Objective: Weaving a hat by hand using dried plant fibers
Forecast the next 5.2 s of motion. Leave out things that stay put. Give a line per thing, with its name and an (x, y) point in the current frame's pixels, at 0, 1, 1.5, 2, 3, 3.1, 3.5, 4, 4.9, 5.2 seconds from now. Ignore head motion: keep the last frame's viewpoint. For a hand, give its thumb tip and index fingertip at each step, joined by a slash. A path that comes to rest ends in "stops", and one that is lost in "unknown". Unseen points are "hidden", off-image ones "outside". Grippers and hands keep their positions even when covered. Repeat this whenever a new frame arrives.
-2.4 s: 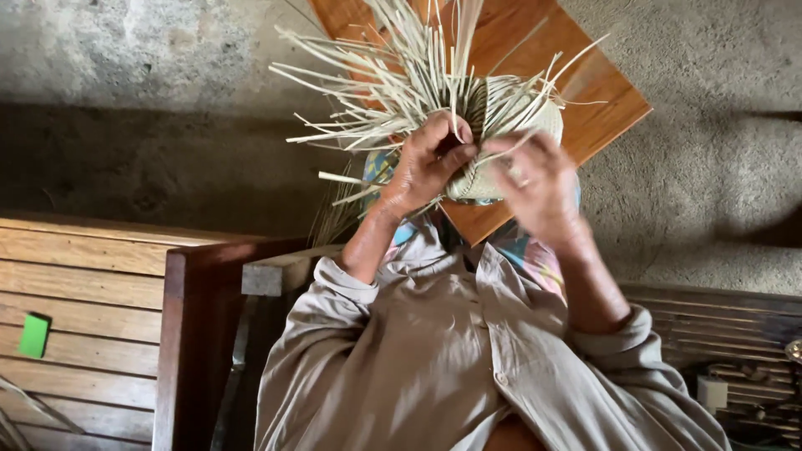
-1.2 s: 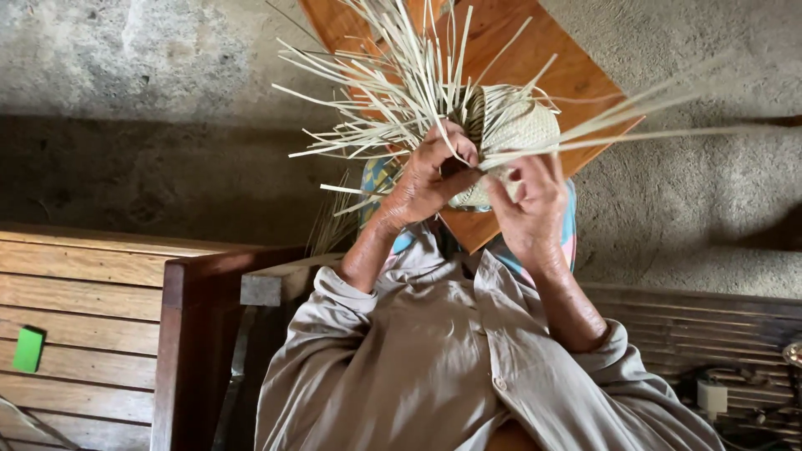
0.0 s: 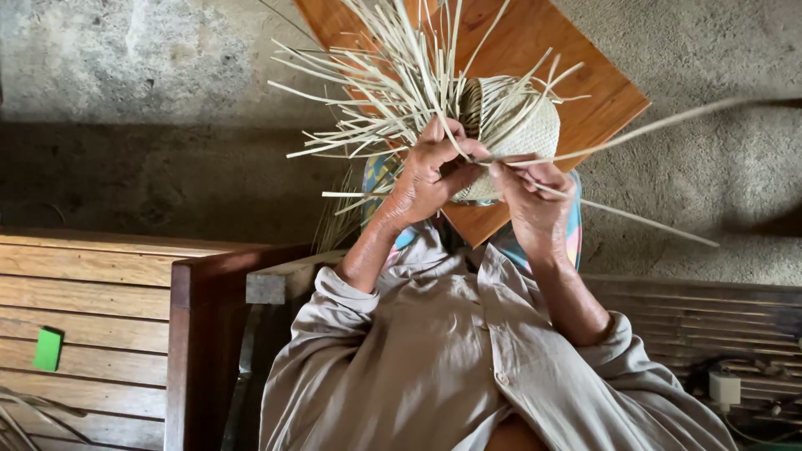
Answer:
left hand: (485, 169)/(490, 152) (474, 143)/(471, 130) (480, 167)/(475, 141) (479, 165)/(480, 155) (483, 156)/(477, 134) (485, 155)/(479, 135) (484, 156)/(485, 144) (486, 142)/(478, 136) (491, 148)/(488, 131) (482, 144)/(483, 133)
right hand: (490, 170)/(498, 171) (475, 159)/(481, 156) (507, 147)/(521, 140) (497, 140)/(503, 140) (507, 147)/(526, 121) (497, 152)/(509, 129) (487, 155)/(486, 150) (474, 112)/(478, 115) (483, 145)/(487, 136) (502, 103)/(507, 105)

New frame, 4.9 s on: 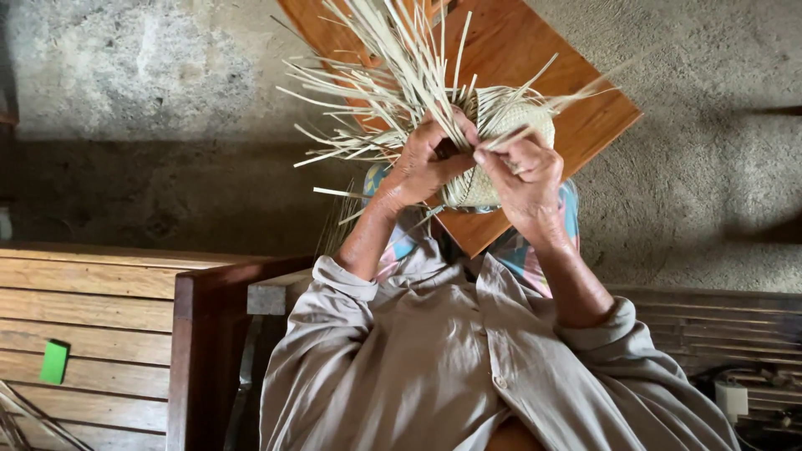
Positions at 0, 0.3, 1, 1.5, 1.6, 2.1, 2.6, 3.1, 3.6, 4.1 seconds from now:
left hand: (483, 159)/(479, 143) (474, 155)/(474, 145) (475, 133)/(474, 115) (484, 150)/(482, 127) (487, 149)/(484, 125) (485, 147)/(483, 127) (482, 150)/(477, 128) (476, 140)/(474, 129) (469, 117)/(467, 111) (478, 142)/(474, 121)
right hand: (475, 156)/(479, 147) (493, 115)/(497, 117) (504, 127)/(513, 127) (489, 128)/(500, 129) (491, 124)/(497, 125) (482, 140)/(482, 139) (493, 137)/(490, 127) (477, 108)/(481, 101) (476, 129)/(483, 133) (500, 111)/(507, 120)

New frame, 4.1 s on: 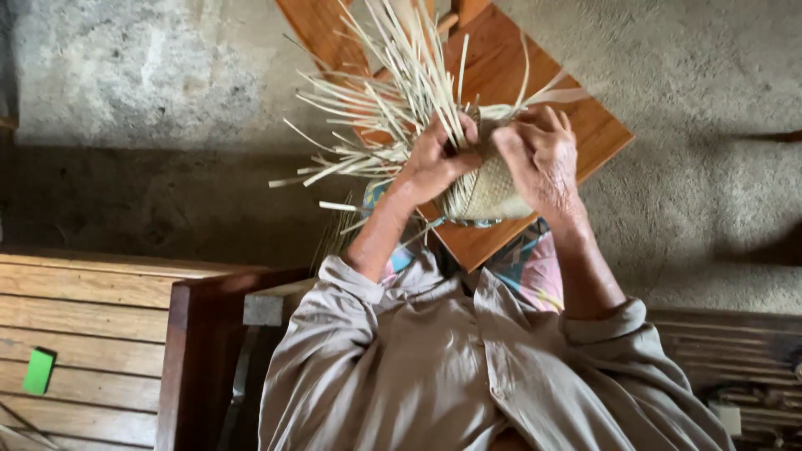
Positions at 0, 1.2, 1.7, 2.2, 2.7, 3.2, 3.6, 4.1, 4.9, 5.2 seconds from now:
left hand: (479, 159)/(476, 139) (478, 129)/(479, 119) (484, 146)/(483, 126) (485, 147)/(482, 126) (485, 142)/(480, 120) (486, 146)/(481, 124) (487, 146)/(480, 128) (488, 148)/(480, 128) (482, 146)/(485, 137) (487, 146)/(478, 131)
right hand: (502, 131)/(507, 139) (490, 136)/(495, 137) (519, 104)/(524, 133) (502, 129)/(512, 147) (521, 121)/(524, 134) (509, 130)/(504, 130) (472, 130)/(486, 134) (482, 135)/(491, 128) (501, 123)/(499, 124) (463, 111)/(469, 107)

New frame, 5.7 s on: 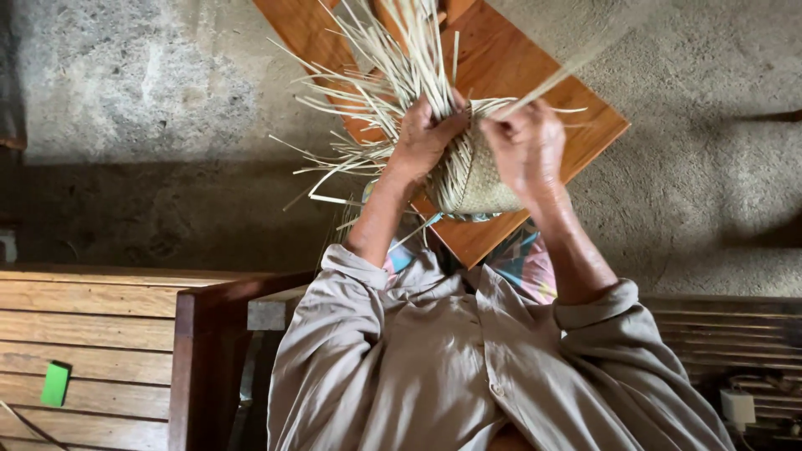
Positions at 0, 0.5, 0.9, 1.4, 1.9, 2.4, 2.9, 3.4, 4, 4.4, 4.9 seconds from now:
left hand: (468, 114)/(467, 102) (480, 136)/(472, 115) (472, 134)/(473, 129) (472, 119)/(469, 113) (478, 130)/(473, 114) (487, 133)/(478, 110) (488, 135)/(477, 112) (477, 135)/(476, 120) (470, 134)/(471, 125) (470, 118)/(471, 113) (472, 116)/(466, 109)
right hand: (483, 125)/(491, 125) (477, 126)/(488, 120) (513, 107)/(489, 111) (474, 123)/(477, 115) (511, 95)/(523, 133) (488, 114)/(499, 118) (471, 124)/(477, 121) (490, 104)/(493, 118) (492, 101)/(489, 102) (477, 95)/(469, 93) (518, 113)/(520, 112)

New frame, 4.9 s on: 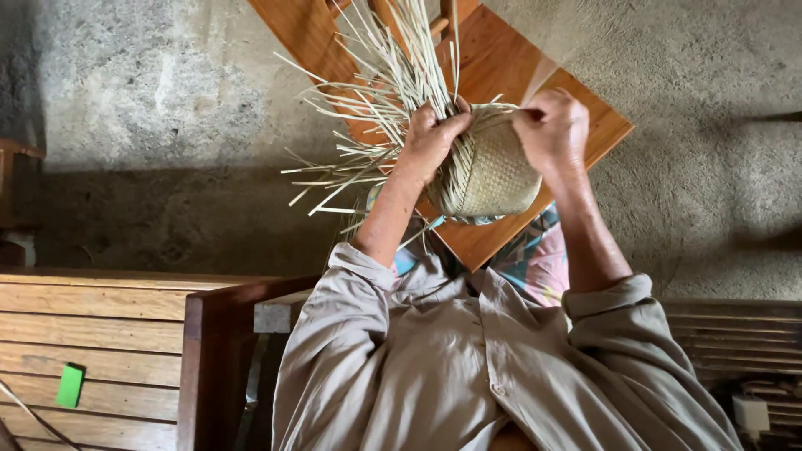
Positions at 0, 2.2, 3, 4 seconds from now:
partly woven straw hat with loose fiber ends: (479, 159) (484, 174) stops
left hand: (474, 119)/(469, 112) (466, 229)/(469, 198) (470, 207)/(468, 199) (474, 205)/(474, 202)
right hand: (521, 115)/(523, 114) (543, 151)/(514, 123) (479, 210)/(477, 203) (479, 207)/(478, 204)

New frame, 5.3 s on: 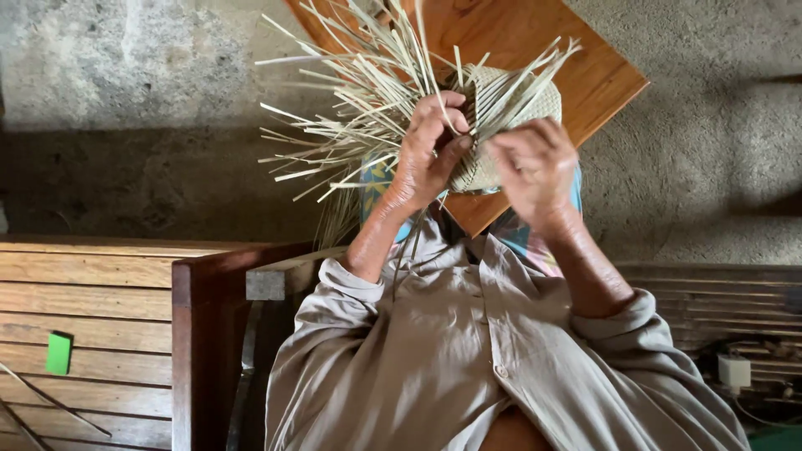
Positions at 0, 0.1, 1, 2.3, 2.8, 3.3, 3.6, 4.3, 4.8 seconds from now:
left hand: (470, 138)/(465, 128) (474, 140)/(471, 133) (487, 157)/(482, 147) (489, 148)/(480, 131) (481, 144)/(479, 141) (482, 121)/(478, 111) (487, 137)/(479, 117) (489, 141)/(486, 131) (482, 141)/(486, 133)
right hand: (491, 147)/(498, 149) (508, 134)/(517, 138) (483, 163)/(483, 157) (496, 142)/(502, 126) (496, 102)/(503, 110) (484, 140)/(487, 129) (533, 100)/(545, 98) (480, 149)/(489, 130) (504, 118)/(507, 118)

